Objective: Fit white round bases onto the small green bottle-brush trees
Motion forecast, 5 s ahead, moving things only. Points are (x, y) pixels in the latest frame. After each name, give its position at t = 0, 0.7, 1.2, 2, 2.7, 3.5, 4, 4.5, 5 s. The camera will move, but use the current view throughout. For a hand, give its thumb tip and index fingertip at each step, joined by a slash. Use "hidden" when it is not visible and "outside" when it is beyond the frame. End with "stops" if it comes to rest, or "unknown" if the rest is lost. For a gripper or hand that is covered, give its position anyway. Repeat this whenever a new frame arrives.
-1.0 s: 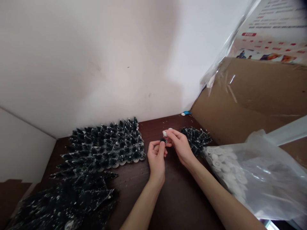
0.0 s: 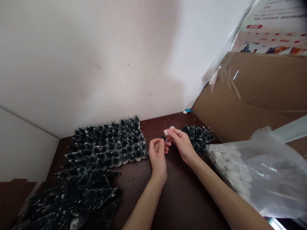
white round base: (166, 132) (164, 133) (163, 133) (164, 133) (164, 133) (165, 134) (170, 135) (171, 141) (169, 144)
right hand: (167, 130)/(164, 132) (164, 131)/(163, 135) (164, 132)/(163, 135) (164, 132)/(163, 133) (164, 133)/(163, 134) (165, 134)/(164, 131) (171, 134)/(167, 133) (171, 143)/(170, 137) (169, 145)/(163, 129)

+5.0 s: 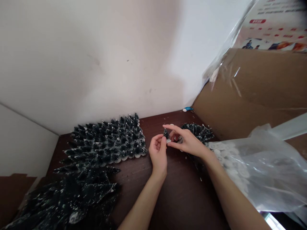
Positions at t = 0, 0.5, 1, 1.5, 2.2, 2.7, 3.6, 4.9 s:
small green bottle-brush tree: (166, 134) (175, 123) (146, 116) (143, 118) (141, 116) stops
white round base: (168, 141) (172, 131) (146, 123) (143, 123) (141, 121) stops
small green bottle-brush tree: hidden hidden hidden hidden hidden hidden (182, 132) (168, 130)
left hand: (165, 137)/(163, 136) (165, 136)/(168, 154) (202, 177)/(188, 188) (203, 173)/(194, 185) (200, 167)/(195, 182) (191, 155)/(189, 171) (170, 135)/(170, 151) (169, 134)/(172, 149)
right hand: (168, 142)/(162, 126) (172, 134)/(175, 115) (146, 123)/(144, 109) (145, 122)/(142, 113) (144, 121)/(141, 112) (165, 126)/(163, 115) (181, 132)/(180, 128) (180, 129)/(179, 123)

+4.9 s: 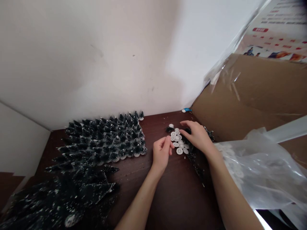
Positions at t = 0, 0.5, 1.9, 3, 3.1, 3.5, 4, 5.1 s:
white round base: hidden hidden (171, 133) (171, 133) (171, 133) (171, 130) (172, 126) (172, 127)
left hand: (171, 134)/(173, 148) (169, 134)/(169, 139) (169, 134)/(166, 133) stops
right hand: (180, 129)/(179, 124) (171, 135)/(165, 132) (189, 116)/(188, 131) (171, 134)/(169, 127) (172, 134)/(169, 127) (171, 131)/(171, 125) (173, 127)/(174, 121) (174, 128)/(173, 123)

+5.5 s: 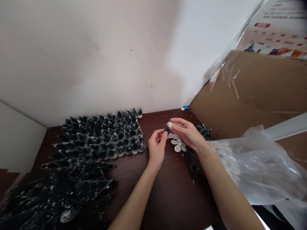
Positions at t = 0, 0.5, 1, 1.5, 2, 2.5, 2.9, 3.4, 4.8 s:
white round base: (170, 125) (170, 125) (170, 125) (171, 127) (171, 129) (170, 131) (170, 131) (171, 131) (168, 142)
right hand: (172, 126)/(171, 121) (171, 126)/(171, 121) (171, 127)/(171, 122) (170, 129)/(171, 124) (171, 131)/(171, 128) (170, 132)/(169, 129) (170, 132)/(169, 129) (170, 131)/(169, 129) (169, 144)/(163, 127)

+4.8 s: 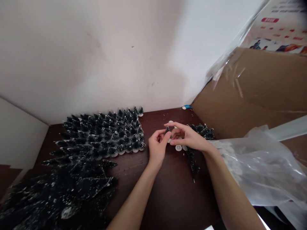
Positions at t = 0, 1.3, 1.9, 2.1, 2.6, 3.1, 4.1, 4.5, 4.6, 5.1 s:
small green bottle-brush tree: (168, 131) (145, 113) (144, 114) (142, 114) stops
white round base: (169, 141) (145, 118) (143, 118) stops
bunch of small green trees: hidden hidden hidden hidden hidden hidden (190, 128) (188, 127) (189, 123) (172, 127)
left hand: (170, 132)/(168, 131) (201, 174)/(199, 179) (200, 169)/(198, 175) (198, 167)/(197, 175) (197, 169)/(196, 175) (198, 168)/(197, 173) (169, 136)/(172, 134) (168, 136)/(172, 134) (168, 136)/(172, 134) (163, 126)/(165, 128)
right hand: (170, 143)/(164, 126) (145, 120)/(142, 107) (144, 119)/(146, 110) (143, 120)/(145, 111) (145, 121)/(144, 111) (145, 117)/(146, 109) (191, 125)/(186, 122) (188, 128)/(186, 123) (188, 123)/(186, 119) (171, 119)/(170, 114)

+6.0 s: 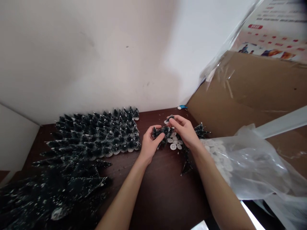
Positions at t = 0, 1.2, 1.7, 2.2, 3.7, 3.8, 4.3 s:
left hand: (165, 133)/(161, 127) (165, 132)/(162, 128) (160, 127)/(160, 127) (160, 127)/(159, 128) (152, 124)/(161, 129) stops
right hand: (169, 119)/(167, 119) (177, 121)/(178, 115) (163, 128)/(163, 128) (163, 129)/(161, 122) (163, 128)/(163, 124) (163, 130)/(161, 126) (163, 127)/(159, 127)

